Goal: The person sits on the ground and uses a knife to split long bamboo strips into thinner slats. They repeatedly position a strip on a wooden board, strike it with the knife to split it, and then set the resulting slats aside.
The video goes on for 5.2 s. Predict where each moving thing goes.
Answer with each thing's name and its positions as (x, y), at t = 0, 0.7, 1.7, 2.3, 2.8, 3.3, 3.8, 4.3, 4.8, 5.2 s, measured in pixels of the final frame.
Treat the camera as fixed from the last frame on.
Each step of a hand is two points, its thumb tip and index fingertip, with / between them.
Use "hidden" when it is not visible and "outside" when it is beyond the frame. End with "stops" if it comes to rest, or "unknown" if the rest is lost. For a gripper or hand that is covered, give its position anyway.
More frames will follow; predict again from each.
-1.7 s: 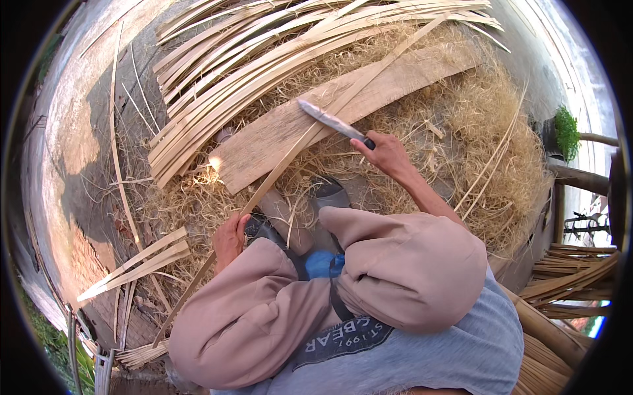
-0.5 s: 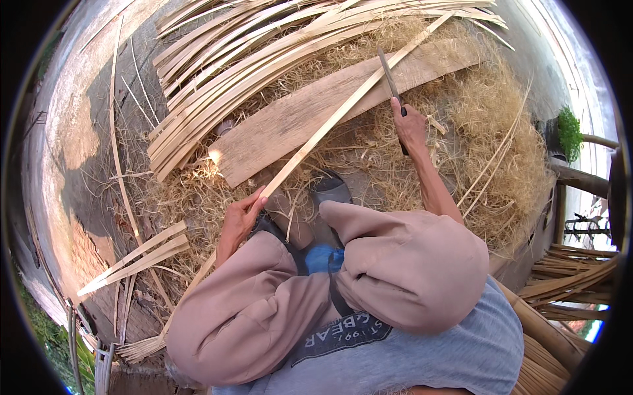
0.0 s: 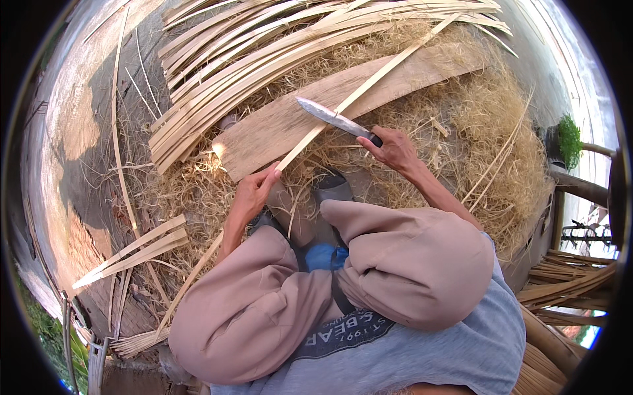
knife with black handle: (342, 122) (378, 93) (402, 83) (385, 98) (383, 97) (376, 96) (358, 109) (344, 106) (349, 102) (401, 88)
long flat bamboo strip: (299, 148) (283, 165) (276, 164) (279, 155) (279, 154) (269, 160) (290, 162) (271, 172) (269, 175) (266, 179)
left hand: (279, 175)/(277, 166) (244, 218)/(240, 207) (208, 254)/(195, 246) (324, 123)/(320, 112) (322, 121)/(320, 119) (253, 178)/(238, 185) (280, 179)/(268, 192) (243, 213)/(234, 225) (262, 195)/(254, 177) (252, 197)/(250, 188)
right hand: (358, 145)/(376, 146) (391, 114)/(402, 130) (399, 89)/(408, 109) (385, 107)/(392, 129) (383, 107)/(389, 128) (384, 108)/(388, 130) (358, 139)/(372, 148) (366, 127)/(382, 138) (357, 120)/(369, 135) (397, 106)/(408, 124)

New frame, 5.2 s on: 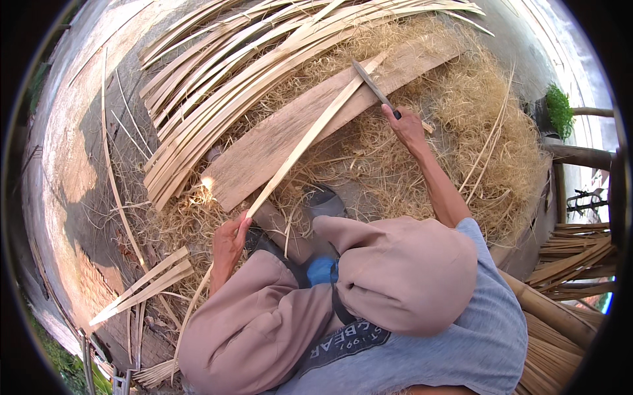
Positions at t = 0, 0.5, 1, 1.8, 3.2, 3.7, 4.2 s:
knife with black handle: (378, 93) (375, 92) (351, 107) (373, 87) (353, 88) (288, 188) (388, 76)
long flat bamboo strip: (259, 202) (244, 227) (247, 235) (243, 235) (256, 214) (263, 203) (266, 200)
left hand: (247, 222)/(245, 213) (230, 258)/(227, 253) (241, 255)/(236, 261) (236, 256)/(233, 267) (258, 220)/(251, 228) (270, 205)/(261, 214) (268, 205)/(263, 198)
right hand: (377, 111)/(391, 127) (380, 106)/(393, 122) (356, 128)/(374, 139) (374, 96)/(386, 116) (368, 104)/(382, 118) (317, 183)/(335, 179) (389, 93)/(404, 110)

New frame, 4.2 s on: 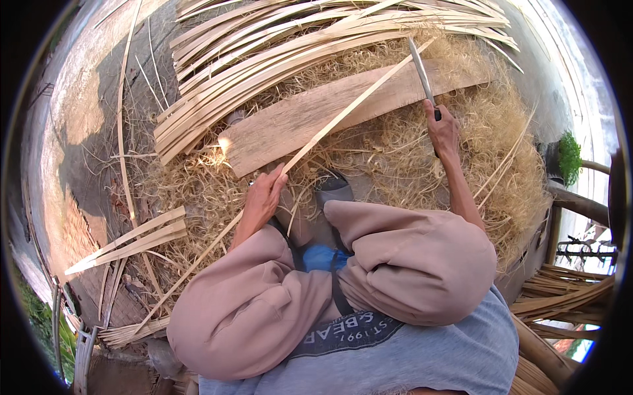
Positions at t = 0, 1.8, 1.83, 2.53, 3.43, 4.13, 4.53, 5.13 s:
knife with black handle: (426, 86) (365, 117) (379, 109) (427, 100) (311, 147) (325, 141) (368, 102) (377, 111)
long flat bamboo strip: (281, 174) (275, 174) (274, 173) (256, 189) (270, 176) (260, 184) (242, 203) (253, 193)
left hand: (282, 179)/(278, 172) (266, 187)/(257, 176) (264, 188)/(255, 176) (223, 225)/(219, 212) (265, 188)/(253, 191) (250, 201)/(240, 205) (224, 236)/(218, 240) (279, 184)/(272, 164)
right hand: (424, 101)/(432, 121) (368, 135)/(380, 150) (374, 126)/(385, 143) (415, 112)/(420, 132) (327, 165)/(344, 167) (342, 159)/(360, 163) (379, 118)/(395, 132) (379, 123)/(388, 145)

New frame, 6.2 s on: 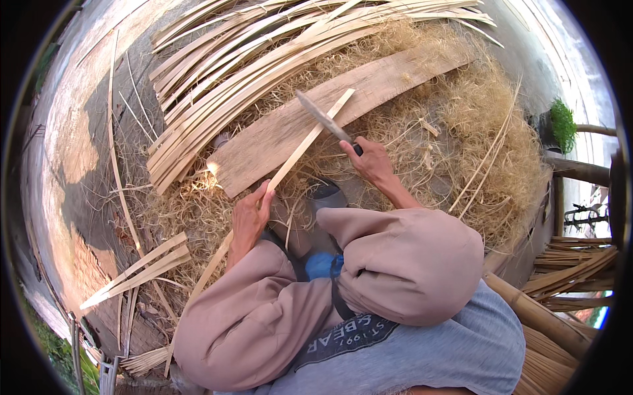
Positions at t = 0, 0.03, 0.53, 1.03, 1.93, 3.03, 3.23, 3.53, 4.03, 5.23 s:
knife with black handle: (331, 124) (317, 143) (316, 144) (361, 100) (337, 132) (350, 119) (351, 119) (381, 106) (392, 94) (353, 140)
long flat bamboo strip: (247, 212) (247, 213) (248, 209) (255, 219) (253, 214) (255, 216) (255, 215) (251, 213) (247, 212) (128, 309)
left hand: (273, 193)/(267, 183) (273, 194)/(266, 184) (266, 190)/(266, 185) (274, 201)/(267, 208) (263, 201)/(262, 201) (261, 207)/(260, 208) (266, 201)/(264, 201) (260, 200)/(259, 201) (271, 193)/(256, 198) (147, 269)/(151, 254)
right hand: (344, 146)/(359, 155) (335, 159)/(352, 164) (332, 161)/(353, 164) (366, 115)/(380, 134) (349, 152)/(368, 159) (359, 139)/(375, 151) (359, 139)/(375, 149) (373, 125)/(384, 140) (394, 104)/(405, 120) (288, 147)/(280, 143)

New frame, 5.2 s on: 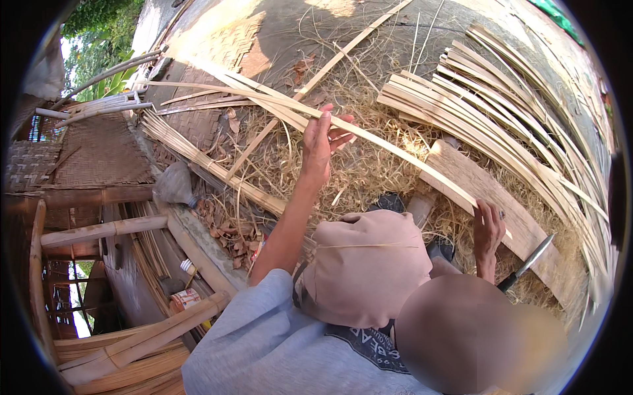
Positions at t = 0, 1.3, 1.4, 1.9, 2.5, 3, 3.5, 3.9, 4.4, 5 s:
knife with black handle: (526, 265) (526, 265) (526, 265) (526, 269) (540, 255) (546, 306) (519, 349) (538, 268) (531, 259) (544, 272)
long flat bamboo strip: (331, 119) (283, 88) (269, 100) (317, 97) stops
long flat bamboo strip: hidden hidden hidden (526, 162) (523, 158) (566, 109) (538, 234) (514, 241) (507, 233) (500, 230)
left hand: (324, 116)/(331, 113) (306, 110)/(289, 113) (302, 109)/(293, 104) (428, 111)/(431, 102) (418, 110)/(412, 98) (475, 73)/(465, 69) (432, 180)/(423, 175) (406, 195)/(388, 197) (402, 200)/(379, 200) (315, 168)/(293, 175)
right hand: (477, 207)/(480, 200) (465, 207)/(449, 211) (464, 206)/(451, 207) (500, 280)/(506, 286) (515, 263)/(514, 270) (542, 308)/(535, 309) (506, 343)/(500, 344) (516, 270)/(513, 282) (502, 261)/(495, 275) (532, 273)/(520, 289)

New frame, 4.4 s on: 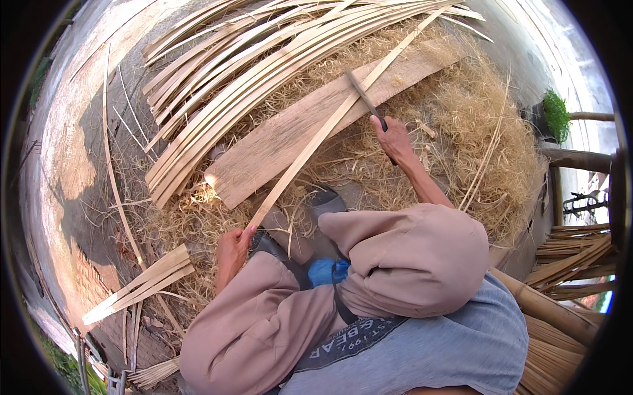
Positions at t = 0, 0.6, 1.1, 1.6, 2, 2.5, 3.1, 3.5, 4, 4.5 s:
knife with black handle: (370, 106) (399, 87) (346, 115) (305, 163) (371, 99) (384, 89) (373, 94) (431, 80) (290, 210) (331, 141)
long flat bamboo strip: (334, 119) (322, 132) (312, 145) (338, 106) (331, 118) (319, 123) (334, 108) (336, 113) (326, 112) (341, 100)
left hand: (252, 230)/(245, 250) (201, 292)/(202, 312) (190, 302)/(195, 323) (242, 213)/(231, 242) (225, 246)/(213, 272) (211, 264)/(212, 280) (246, 223)/(239, 238) (241, 230)/(234, 242) (290, 153)/(270, 145) (382, 112)/(348, 88)
right hand: (365, 132)/(378, 142) (397, 96)/(408, 114) (362, 125)/(375, 136) (320, 183)/(334, 180) (370, 120)/(382, 131) (384, 98)/(395, 115) (379, 109)/(394, 124) (426, 85)/(434, 106) (312, 228)/(319, 222) (337, 171)/(338, 179)

